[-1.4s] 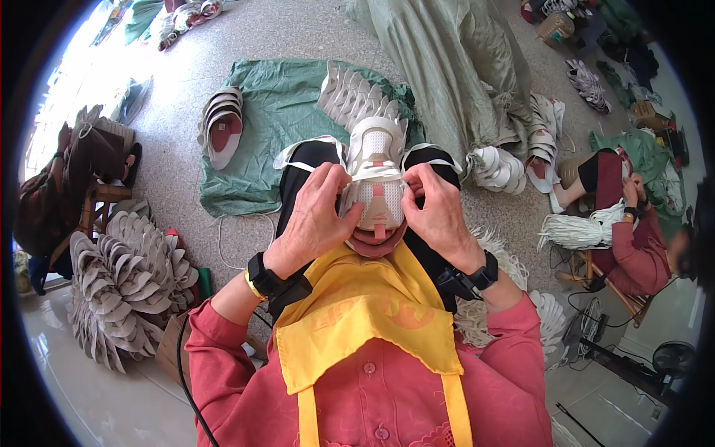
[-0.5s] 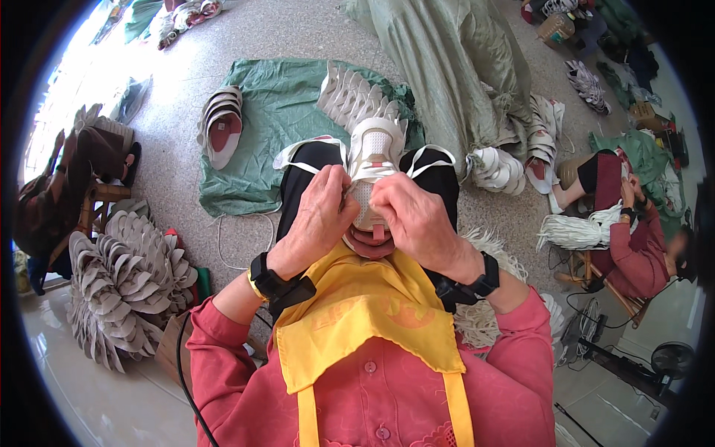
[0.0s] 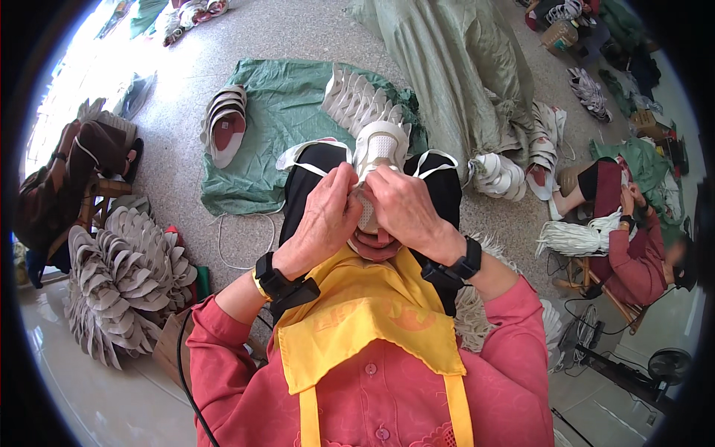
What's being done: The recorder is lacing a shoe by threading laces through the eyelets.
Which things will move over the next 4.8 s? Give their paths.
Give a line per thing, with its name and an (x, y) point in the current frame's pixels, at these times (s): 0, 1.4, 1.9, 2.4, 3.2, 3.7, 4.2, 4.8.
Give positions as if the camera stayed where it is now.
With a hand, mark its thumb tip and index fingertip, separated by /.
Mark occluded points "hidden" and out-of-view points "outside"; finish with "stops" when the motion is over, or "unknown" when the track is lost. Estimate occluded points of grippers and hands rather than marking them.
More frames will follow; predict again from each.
white flat shoelace: (363, 179) (381, 187) stops
left hand: (351, 195)/(352, 183) (349, 189)/(344, 206) (312, 182)/(300, 175) (348, 190)/(348, 179) (347, 178)/(345, 174) (361, 183)/(353, 191) (359, 192)/(355, 185) (361, 202)/(349, 197)
right hand: (367, 193)/(375, 189) (511, 209)/(509, 217) (484, 205)/(478, 199) (415, 207)/(414, 205) (415, 206)/(414, 207) (417, 207)/(421, 212) (432, 222)/(435, 226) (427, 191)/(426, 166)

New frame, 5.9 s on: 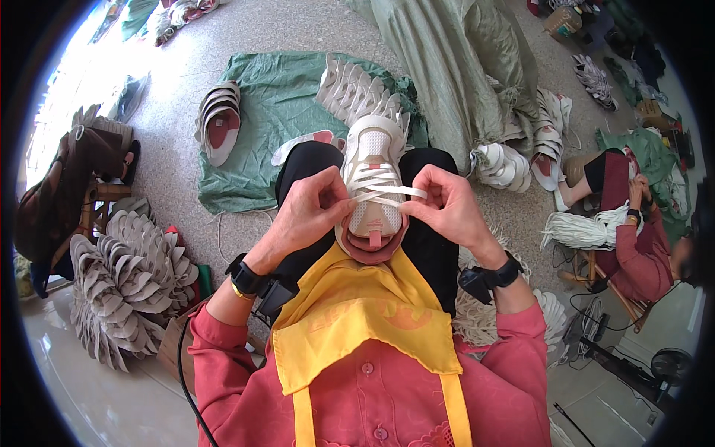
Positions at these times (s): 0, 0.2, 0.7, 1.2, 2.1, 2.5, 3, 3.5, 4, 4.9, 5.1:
white flat shoelace: (374, 187) (373, 186) (370, 188) (371, 189) (368, 180) (369, 179) (329, 143) (371, 183) (368, 183) (368, 171) (370, 171)
left hand: (352, 204)/(340, 204) (343, 213)/(334, 210) (261, 238)/(250, 234) (333, 212)/(325, 203) (330, 135)/(320, 133) (331, 123)/(320, 120) (395, 190)/(388, 182) (337, 162)/(330, 164) (303, 154)/(288, 162) (360, 213)/(367, 200) (358, 210)/(359, 201)
right hand: (403, 204)/(415, 199) (400, 206)/(417, 197) (394, 204)/(400, 184) (404, 209)/(412, 208) (406, 224)/(409, 225) (406, 223)/(406, 224) (404, 211)/(400, 210) (450, 217)/(444, 216) (439, 222)/(433, 218) (377, 210)/(377, 209) (380, 209)/(379, 206)

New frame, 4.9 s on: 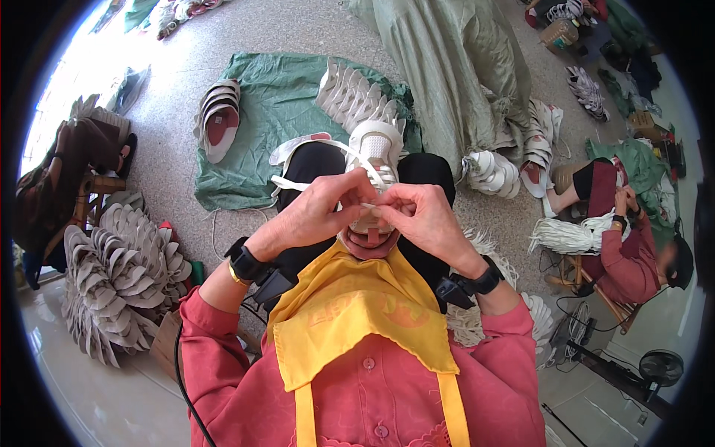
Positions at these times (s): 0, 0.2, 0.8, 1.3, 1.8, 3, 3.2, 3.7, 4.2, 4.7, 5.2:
white flat shoelace: (371, 172) (373, 172) (375, 177) (374, 177) (374, 176) (377, 176) (377, 176) (375, 173) (376, 181) stops
left hand: (362, 211)/(369, 199) (360, 208)/(361, 200) (360, 204)/(354, 197) (355, 203)/(352, 198) (358, 203)/(353, 197) (365, 196)/(363, 192) (368, 196)/(361, 194) (369, 197)/(360, 194) (342, 181)/(334, 180) (349, 167)/(338, 169) (356, 174)/(360, 160)
right hand: (378, 209)/(378, 208) (380, 209)/(379, 206) (382, 235)/(380, 224) (386, 231)/(386, 228) (387, 231)/(386, 228) (389, 228)/(388, 223) (390, 228)/(390, 222) (393, 195)/(396, 189) (429, 195)/(429, 194) (518, 172)/(508, 163) (513, 189)/(510, 185)

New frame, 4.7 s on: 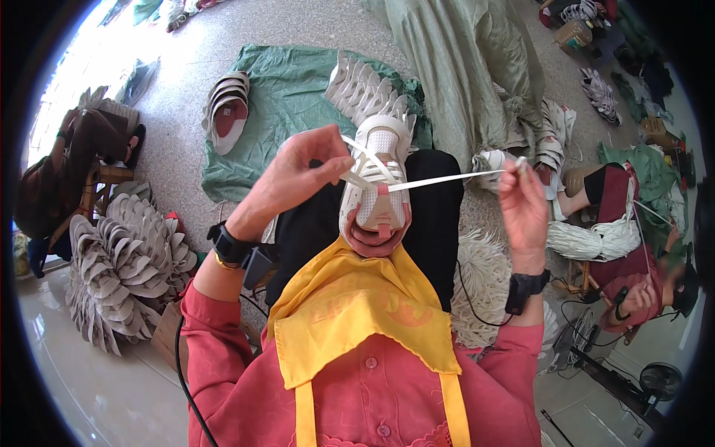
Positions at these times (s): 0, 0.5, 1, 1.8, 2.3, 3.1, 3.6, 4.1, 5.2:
left hand: (354, 163)/(343, 164) (362, 169)/(366, 155) (359, 170)/(362, 163) (364, 171)/(357, 171) (370, 181)/(363, 181) (378, 194)/(368, 187) (368, 197)/(362, 192) stops
right hand: (529, 173)/(519, 163) (523, 190)/(520, 186) (420, 181)/(417, 177) (414, 186)/(416, 196) (485, 180)/(485, 214) (400, 200)/(403, 194) (405, 198)/(412, 193) (404, 196)/(408, 195) (397, 191)/(399, 194)

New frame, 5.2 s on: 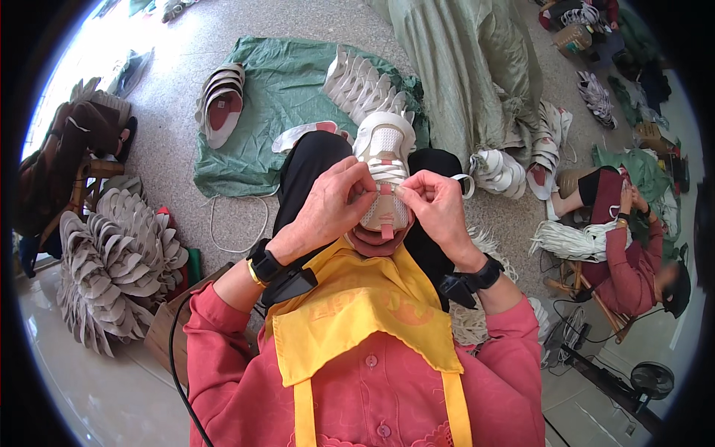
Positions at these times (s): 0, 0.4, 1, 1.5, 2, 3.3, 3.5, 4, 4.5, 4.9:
left hand: (371, 195)/(366, 189) (371, 195)/(368, 187) (370, 195)/(367, 185) (353, 189)/(347, 184) (185, 174)/(181, 173) (324, 202)/(319, 196) (309, 201)/(303, 196) (216, 178)/(208, 176) (180, 167)/(173, 169) (186, 168)/(183, 164)
right hand: (398, 190)/(399, 192) (392, 189)/(391, 192) (395, 192)/(393, 191) (408, 193)/(414, 188) (412, 198)/(413, 181) (460, 198)/(461, 195) (482, 202)/(483, 196) (523, 215)/(523, 211) (534, 219)/(533, 213) (513, 215)/(512, 217)

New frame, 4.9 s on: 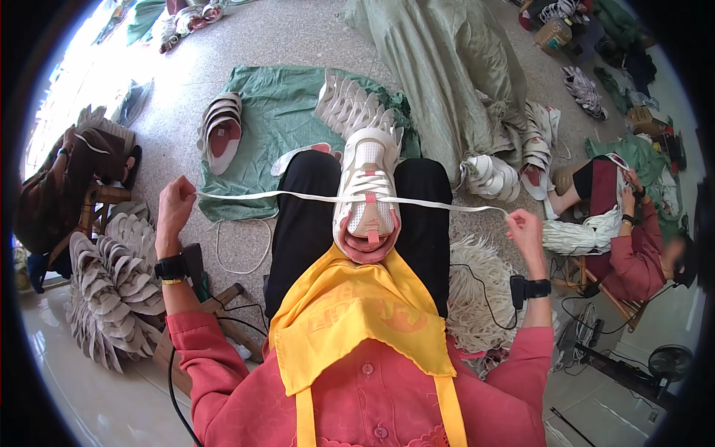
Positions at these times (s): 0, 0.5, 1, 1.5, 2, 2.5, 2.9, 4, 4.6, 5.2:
left hand: (190, 191)/(187, 187) (219, 113)/(221, 115) (334, 209)/(325, 206) (333, 201)/(323, 198) (337, 196)/(325, 195) (336, 203)/(323, 202) (341, 204)/(331, 204) (349, 221)/(334, 204) (343, 213)/(338, 203) (344, 215)/(338, 204)
right hand: (507, 217)/(507, 219) (502, 149)/(495, 149) (406, 198)/(404, 196) (404, 196)/(405, 194) (400, 200)/(404, 201) (401, 201)/(403, 199) (401, 200)/(404, 200) (402, 214)/(404, 200) stops

